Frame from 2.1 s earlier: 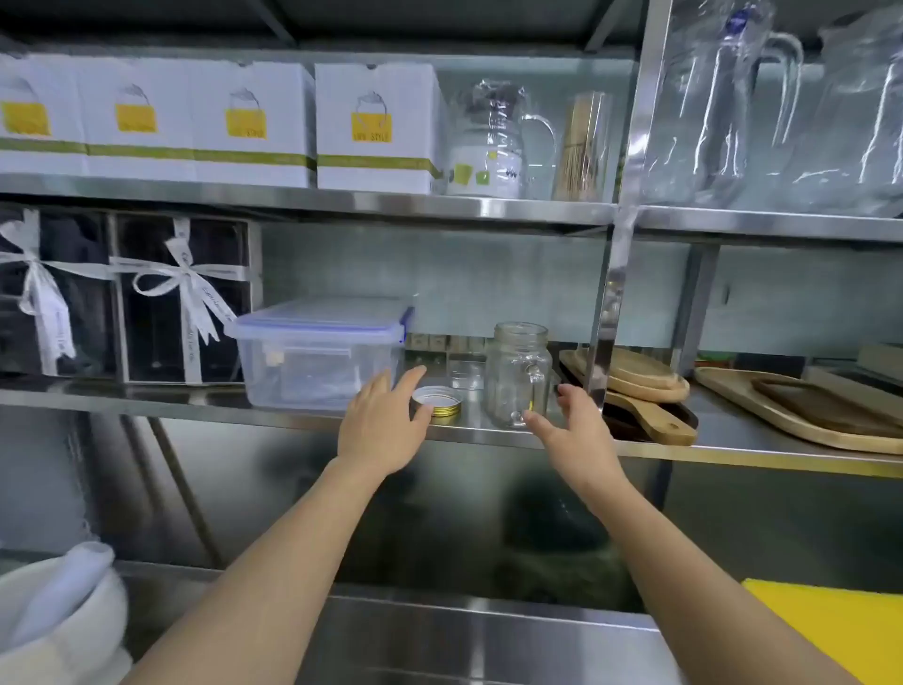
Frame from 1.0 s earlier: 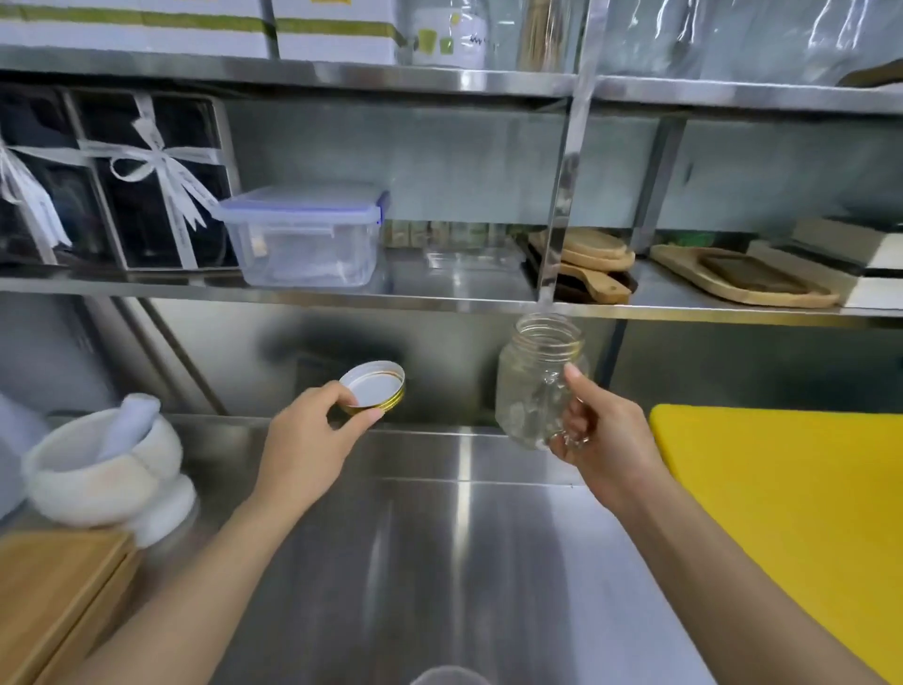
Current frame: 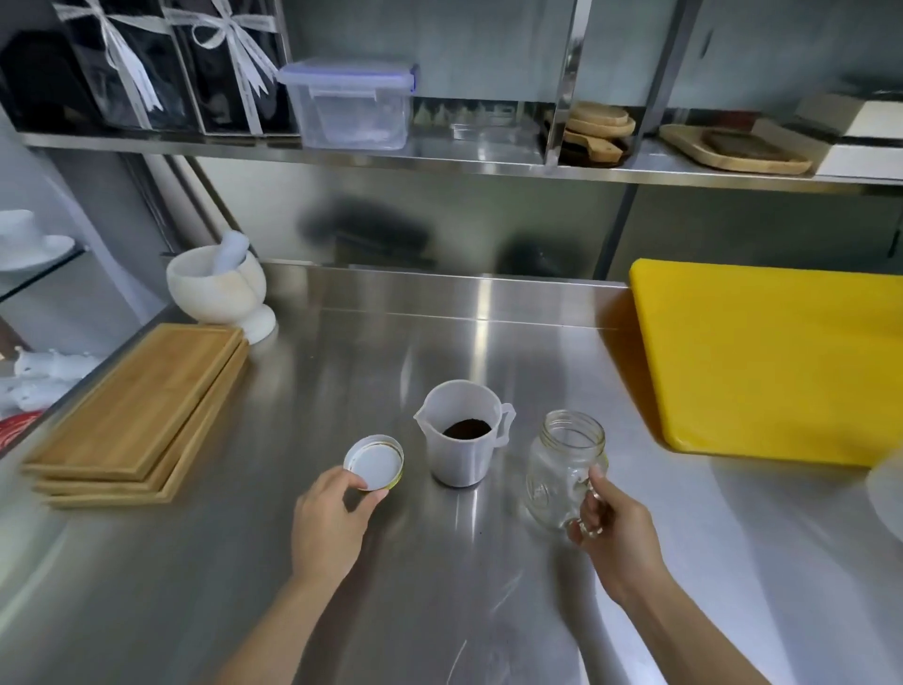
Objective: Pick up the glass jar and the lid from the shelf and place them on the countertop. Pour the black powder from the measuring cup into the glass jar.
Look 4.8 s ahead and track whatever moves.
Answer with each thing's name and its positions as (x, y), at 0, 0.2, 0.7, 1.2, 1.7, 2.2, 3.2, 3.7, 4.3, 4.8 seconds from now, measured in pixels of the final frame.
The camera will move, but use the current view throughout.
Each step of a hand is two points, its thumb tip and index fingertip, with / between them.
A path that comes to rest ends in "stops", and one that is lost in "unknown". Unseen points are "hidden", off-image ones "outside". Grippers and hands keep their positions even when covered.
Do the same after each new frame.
glass jar with handle: (566, 470) (567, 484) (563, 492) (566, 490) (566, 490) (566, 490) (566, 490) (570, 484) (562, 491) (500, 498)
gold metal jar lid: (374, 463) (379, 485) (387, 509) stops
translucent plastic measuring cup: (463, 432) (463, 432) (463, 432) (463, 432) (464, 434) (467, 415) (609, 354) (619, 379) (620, 392) (624, 421)
left hand: (381, 493)/(365, 495) (387, 515)/(370, 518) (390, 543)/(374, 533) (399, 461)/(380, 444) (439, 411)/(440, 416) (447, 395)/(455, 388) (660, 491)/(536, 423) (571, 513)/(537, 438) (530, 482)/(523, 506) (458, 486)/(475, 502)
right hand: (586, 468)/(600, 508) (593, 487)/(600, 529) (590, 503)/(577, 525) (607, 403)/(609, 419) (505, 412)/(502, 395) (514, 390)/(511, 393) (683, 319)/(691, 356) (692, 346)/(705, 387) (685, 364)/(683, 372) (681, 383)/(667, 386)

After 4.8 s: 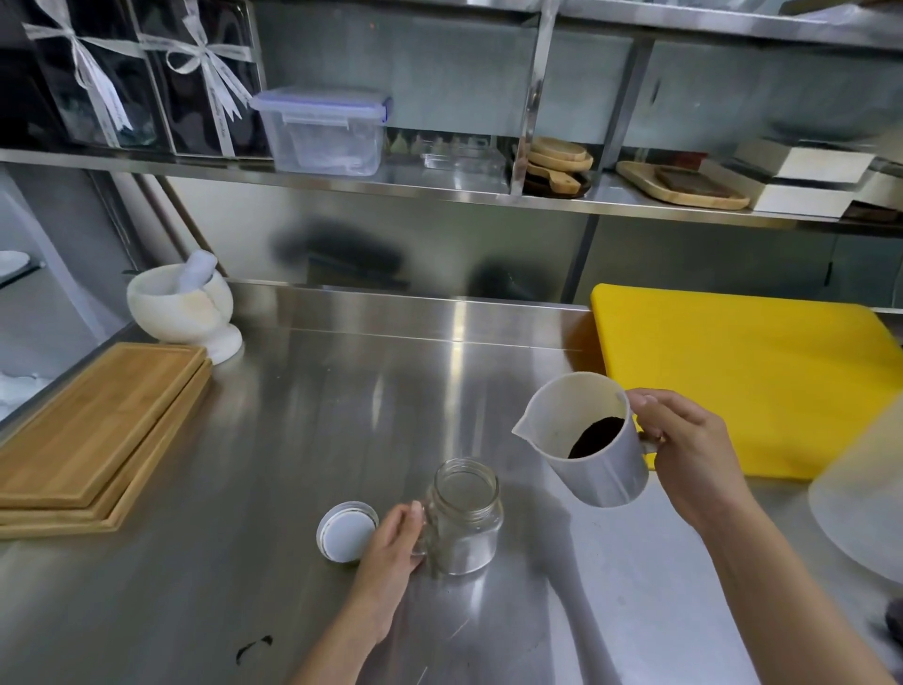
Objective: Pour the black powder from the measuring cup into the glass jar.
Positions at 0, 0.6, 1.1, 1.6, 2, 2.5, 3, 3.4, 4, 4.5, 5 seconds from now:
translucent plastic measuring cup: (586, 438) (552, 440) (525, 439) (510, 441) (504, 443) (498, 441) (490, 440) (484, 440) (470, 436) (476, 429) (471, 429)
right hand: (630, 399)/(617, 401) (560, 395)/(555, 404) (512, 398)/(510, 394) (492, 402)/(495, 396) (480, 408)/(486, 402) (475, 410)/(479, 403) (467, 416)/(471, 409) (460, 422)/(469, 418) (448, 433)/(462, 429) (460, 430)/(467, 424) (453, 436)/(464, 430)

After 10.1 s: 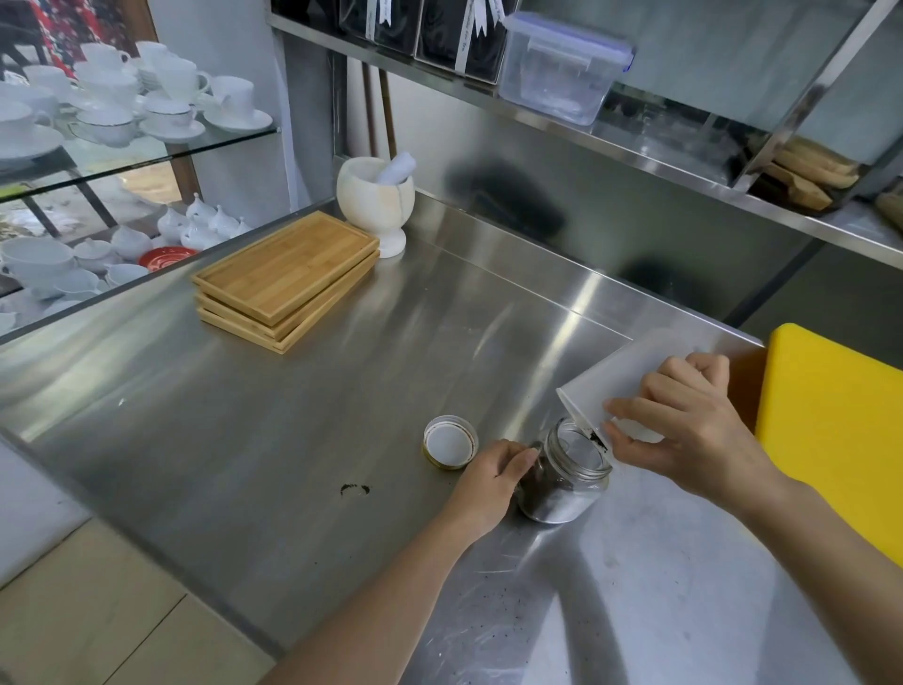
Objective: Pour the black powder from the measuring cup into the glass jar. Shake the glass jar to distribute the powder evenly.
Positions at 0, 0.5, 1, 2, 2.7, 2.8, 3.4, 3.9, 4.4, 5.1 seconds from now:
translucent plastic measuring cup: (631, 388) (625, 389) (626, 387) (619, 394) (678, 418) (693, 439) (648, 506) (644, 504) (652, 493) (652, 493)
right hand: (606, 411)/(617, 401) (600, 404)/(611, 403) (604, 405)/(614, 400) (604, 430)/(604, 413) (736, 404)/(726, 400) (761, 417)/(750, 417) (717, 533)/(702, 517) (719, 509)/(718, 510) (598, 498)/(604, 482) (543, 525)/(574, 448)

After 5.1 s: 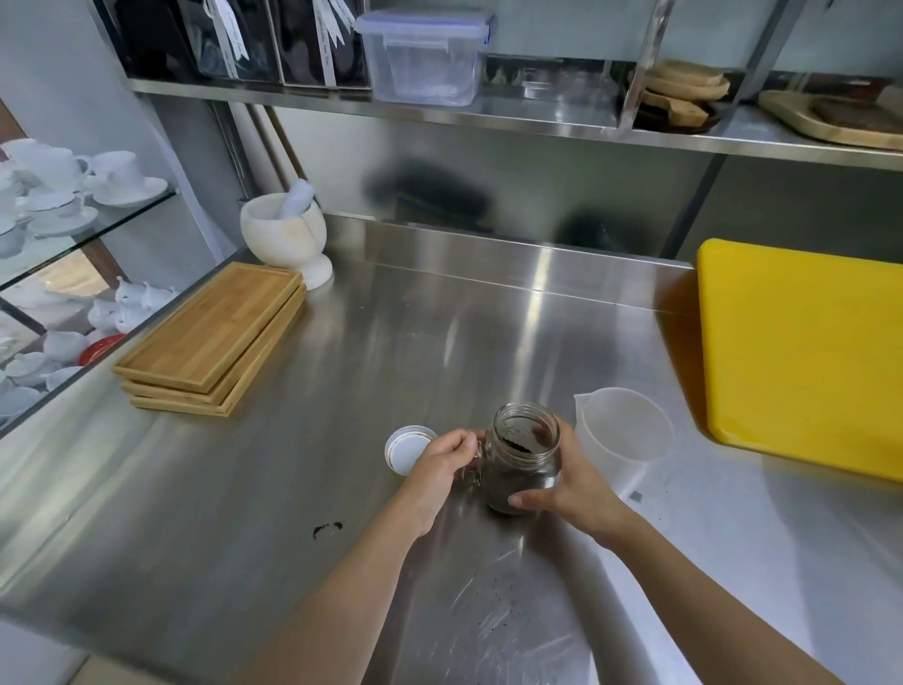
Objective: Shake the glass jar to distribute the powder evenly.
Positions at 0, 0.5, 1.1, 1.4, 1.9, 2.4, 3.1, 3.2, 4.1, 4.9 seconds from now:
glass jar with handle: (518, 458) (514, 481) (525, 442) (531, 449) (557, 460) (534, 479) (441, 468) (434, 467) (491, 475) (508, 483)
left hand: (476, 439)/(496, 446) (475, 450)/(494, 456) (463, 370)/(469, 349) (472, 372)/(480, 347) (487, 388)/(478, 356) (484, 415)/(476, 456) (388, 423)/(385, 466) (378, 424)/(364, 465) (423, 401)/(451, 401) (469, 428)/(477, 453)
right hand: (512, 508)/(523, 424) (507, 537)/(521, 454) (498, 492)/(530, 418) (501, 499)/(537, 423) (527, 516)/(560, 433) (504, 552)/(528, 452) (411, 549)/(464, 433) (420, 533)/(492, 418) (461, 536)/(509, 438) (485, 539)/(517, 447)

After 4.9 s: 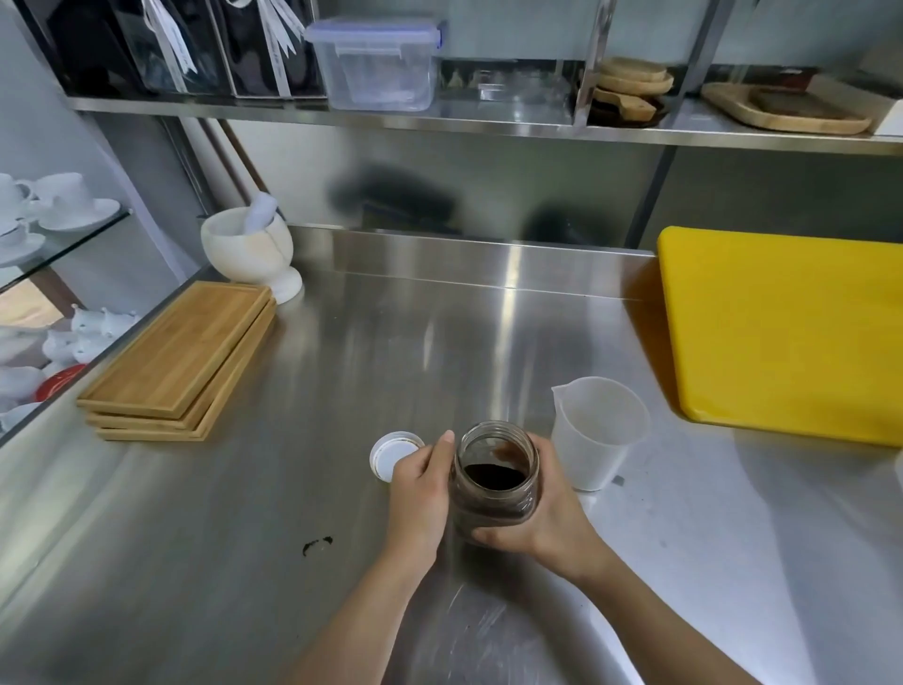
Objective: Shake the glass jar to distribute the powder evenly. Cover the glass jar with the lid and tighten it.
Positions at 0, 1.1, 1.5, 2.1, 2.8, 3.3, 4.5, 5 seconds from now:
glass jar with handle: (494, 480) (482, 493) (481, 493) (476, 493) (476, 496) (476, 500) (474, 508) (475, 509)
gold metal jar lid: (397, 456) (397, 456) (397, 456) (396, 457) (421, 424) (468, 406) (470, 472) (470, 475)
left hand: (452, 430)/(461, 453) (441, 447)/(439, 480) (440, 454)/(429, 492) (431, 456)/(433, 507) (430, 458)/(422, 506) (427, 459)/(427, 508) stops
right hand: (476, 537)/(501, 443) (496, 490)/(492, 418) (438, 427)/(439, 392) (420, 467)/(350, 440) (419, 449)/(378, 410) (467, 436)/(481, 394) (487, 498)/(424, 448) (490, 502)/(425, 456)

